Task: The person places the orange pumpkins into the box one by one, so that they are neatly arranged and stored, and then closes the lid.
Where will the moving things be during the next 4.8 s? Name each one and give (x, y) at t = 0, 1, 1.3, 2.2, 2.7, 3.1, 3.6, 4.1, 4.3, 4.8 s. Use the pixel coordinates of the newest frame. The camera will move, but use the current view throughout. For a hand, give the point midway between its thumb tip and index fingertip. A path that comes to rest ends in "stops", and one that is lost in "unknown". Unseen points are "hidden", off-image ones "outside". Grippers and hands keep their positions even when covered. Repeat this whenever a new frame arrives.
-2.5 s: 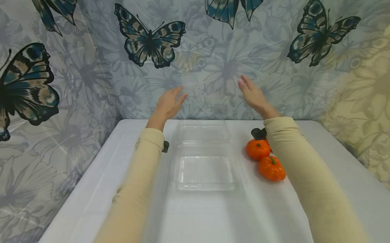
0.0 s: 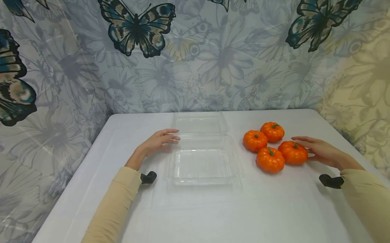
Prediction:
small orange pumpkin: (293, 153) (299, 155) (298, 155) (298, 159) (300, 160) (299, 156) (300, 142) (295, 132) (291, 128) (272, 120)
right hand: (301, 141) (312, 149) (309, 149) (307, 151) (309, 152) (310, 150) (314, 139) (309, 129) (304, 125) (283, 116)

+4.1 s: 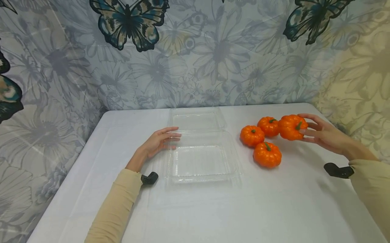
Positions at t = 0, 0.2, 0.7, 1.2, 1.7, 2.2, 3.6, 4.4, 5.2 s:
small orange pumpkin: (292, 128) (288, 124) (269, 116) (242, 115) (219, 121) (200, 129) (190, 147) stops
right hand: (306, 124) (301, 120) (280, 111) (252, 112) (228, 117) (206, 124) (196, 145) (196, 143) (215, 125)

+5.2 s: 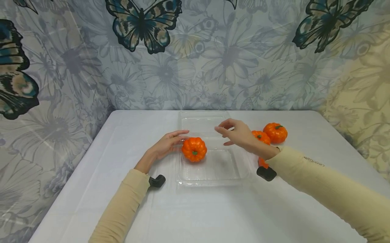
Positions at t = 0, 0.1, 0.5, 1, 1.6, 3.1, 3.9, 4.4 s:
small orange pumpkin: (264, 163) (264, 163) (264, 163) (264, 163) (264, 163) (276, 161) (278, 162) (278, 159)
right hand: (222, 129) (226, 125) (247, 110) (279, 109) (288, 136) (285, 155) (285, 157) (287, 154)

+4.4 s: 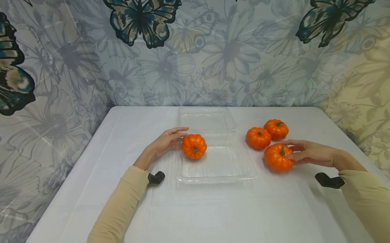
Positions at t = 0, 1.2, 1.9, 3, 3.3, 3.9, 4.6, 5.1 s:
small orange pumpkin: (279, 158) (267, 136) (247, 136) (210, 158) (204, 162) (199, 165) stops
right hand: (288, 151) (278, 132) (258, 133) (219, 156) (213, 159) (206, 162) (209, 155) (227, 134)

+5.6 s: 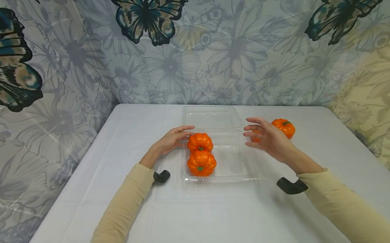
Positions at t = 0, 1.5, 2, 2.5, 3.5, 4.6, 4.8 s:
small orange pumpkin: (284, 128) (284, 128) (281, 129) (281, 128) (290, 121) (270, 120) (263, 123)
right hand: (259, 120) (301, 125) (297, 125) (293, 125) (300, 116) (280, 117) (272, 120)

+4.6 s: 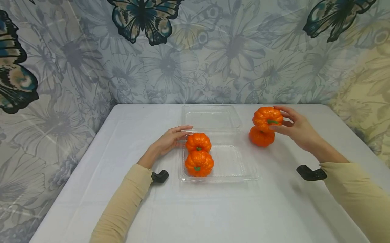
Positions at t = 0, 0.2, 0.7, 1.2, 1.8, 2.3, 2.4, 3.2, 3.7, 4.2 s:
small orange pumpkin: (268, 119) (260, 122) (245, 127) (233, 135) (226, 143) stops
right hand: (278, 115) (270, 119) (254, 125) (241, 133) (234, 140) (231, 143) (231, 142) (235, 137) (255, 115) (274, 111)

